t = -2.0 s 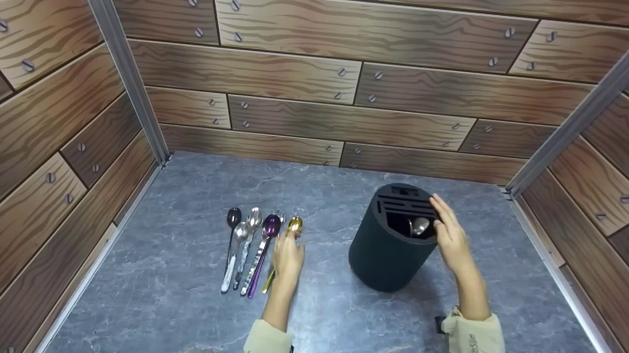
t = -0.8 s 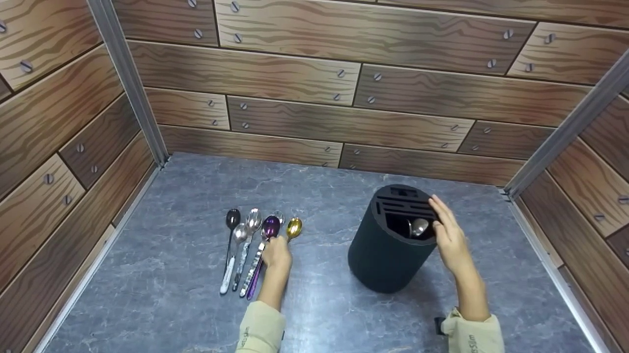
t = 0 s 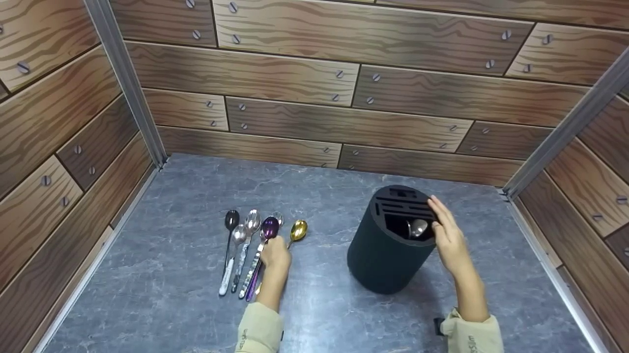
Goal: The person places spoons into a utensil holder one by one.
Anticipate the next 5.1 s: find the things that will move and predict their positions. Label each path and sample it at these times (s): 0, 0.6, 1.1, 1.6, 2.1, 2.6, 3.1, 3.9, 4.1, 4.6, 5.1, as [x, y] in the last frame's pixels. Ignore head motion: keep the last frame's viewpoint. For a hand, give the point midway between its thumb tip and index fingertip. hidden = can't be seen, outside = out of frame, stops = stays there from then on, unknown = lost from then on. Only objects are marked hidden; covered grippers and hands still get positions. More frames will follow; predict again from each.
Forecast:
gold spoon: [298, 231] [303, 231] [307, 231] [309, 230] [312, 231] [311, 231] [311, 225] [307, 213] [308, 210] [312, 208] [316, 204]
left hand: [291, 249] [302, 253] [310, 256] [314, 255] [317, 257] [317, 256] [318, 252] [318, 243] [319, 241] [322, 239] [326, 236]

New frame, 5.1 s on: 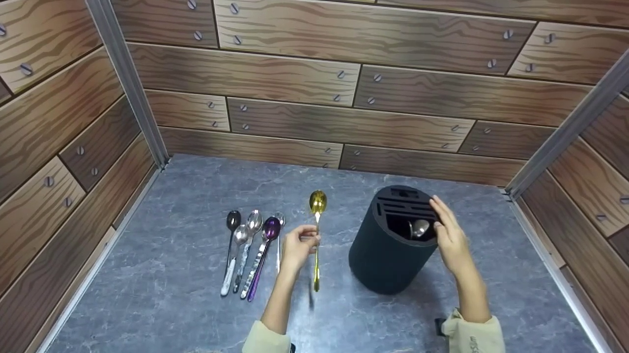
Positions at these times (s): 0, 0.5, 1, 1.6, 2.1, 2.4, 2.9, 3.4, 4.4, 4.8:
gold spoon: [317, 204] [321, 201] [325, 196] [334, 186] [342, 183] [347, 180] [351, 176] [341, 175] [381, 196] [400, 228]
left hand: [328, 236] [331, 234] [335, 229] [344, 221] [351, 217] [355, 214] [363, 209] [366, 203] [395, 217] [382, 224]

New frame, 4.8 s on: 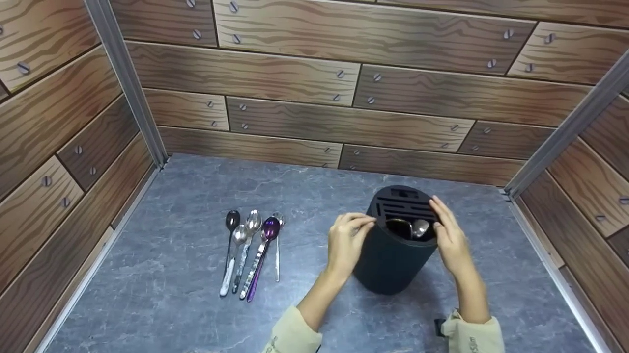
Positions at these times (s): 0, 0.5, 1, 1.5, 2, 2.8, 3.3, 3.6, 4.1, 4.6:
left hand: [382, 225] [346, 232] [319, 236] [301, 243] [276, 251] [275, 253] [280, 252] [280, 251] [283, 255] [288, 252]

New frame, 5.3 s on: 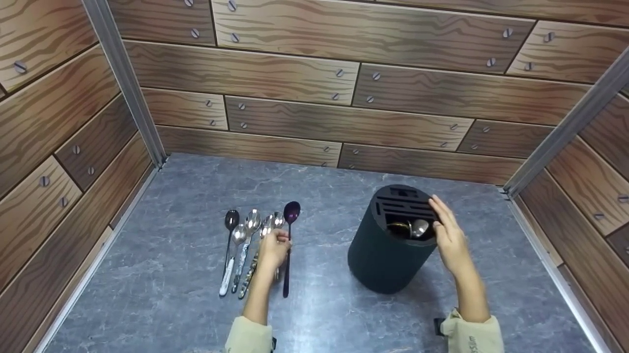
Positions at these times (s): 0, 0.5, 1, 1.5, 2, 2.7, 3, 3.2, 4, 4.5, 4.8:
purple spoon: [292, 213] [300, 208] [306, 209] [313, 207] [321, 206] [333, 200] [340, 198] [343, 194] [341, 184] stops
left hand: [300, 243] [310, 239] [318, 239] [325, 238] [332, 236] [343, 230] [348, 226] [351, 222] [357, 207] [362, 201] [364, 199]

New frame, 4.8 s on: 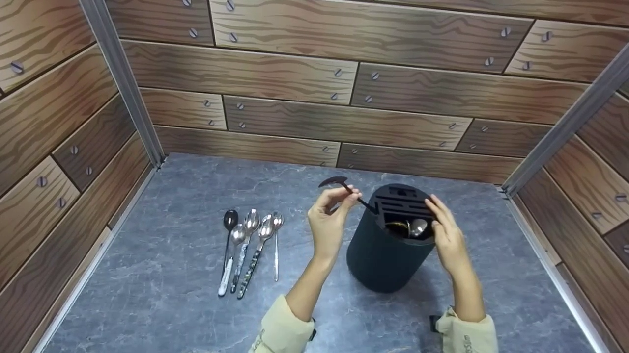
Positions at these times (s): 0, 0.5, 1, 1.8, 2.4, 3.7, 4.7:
purple spoon: [335, 181] [360, 198] hidden hidden hidden hidden hidden
left hand: [363, 198] [384, 214] [379, 223] [334, 231] [308, 242] unknown

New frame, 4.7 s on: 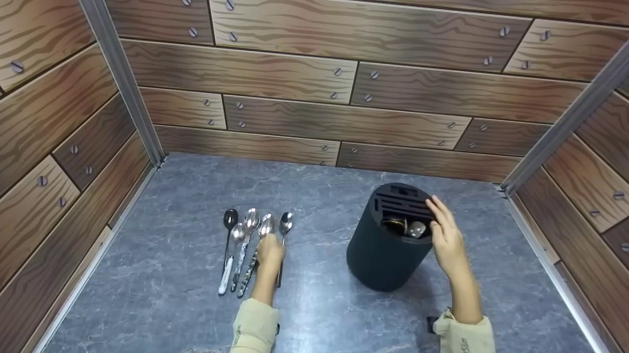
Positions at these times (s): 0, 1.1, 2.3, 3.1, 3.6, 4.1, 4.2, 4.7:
slim all-silver spoon: [286, 223] [314, 181] [341, 170] [371, 163] [388, 175] [406, 190] [405, 195] [425, 205]
left hand: [290, 248] [323, 214] [353, 205] [385, 196] [407, 202] [421, 213] [422, 215] [431, 219]

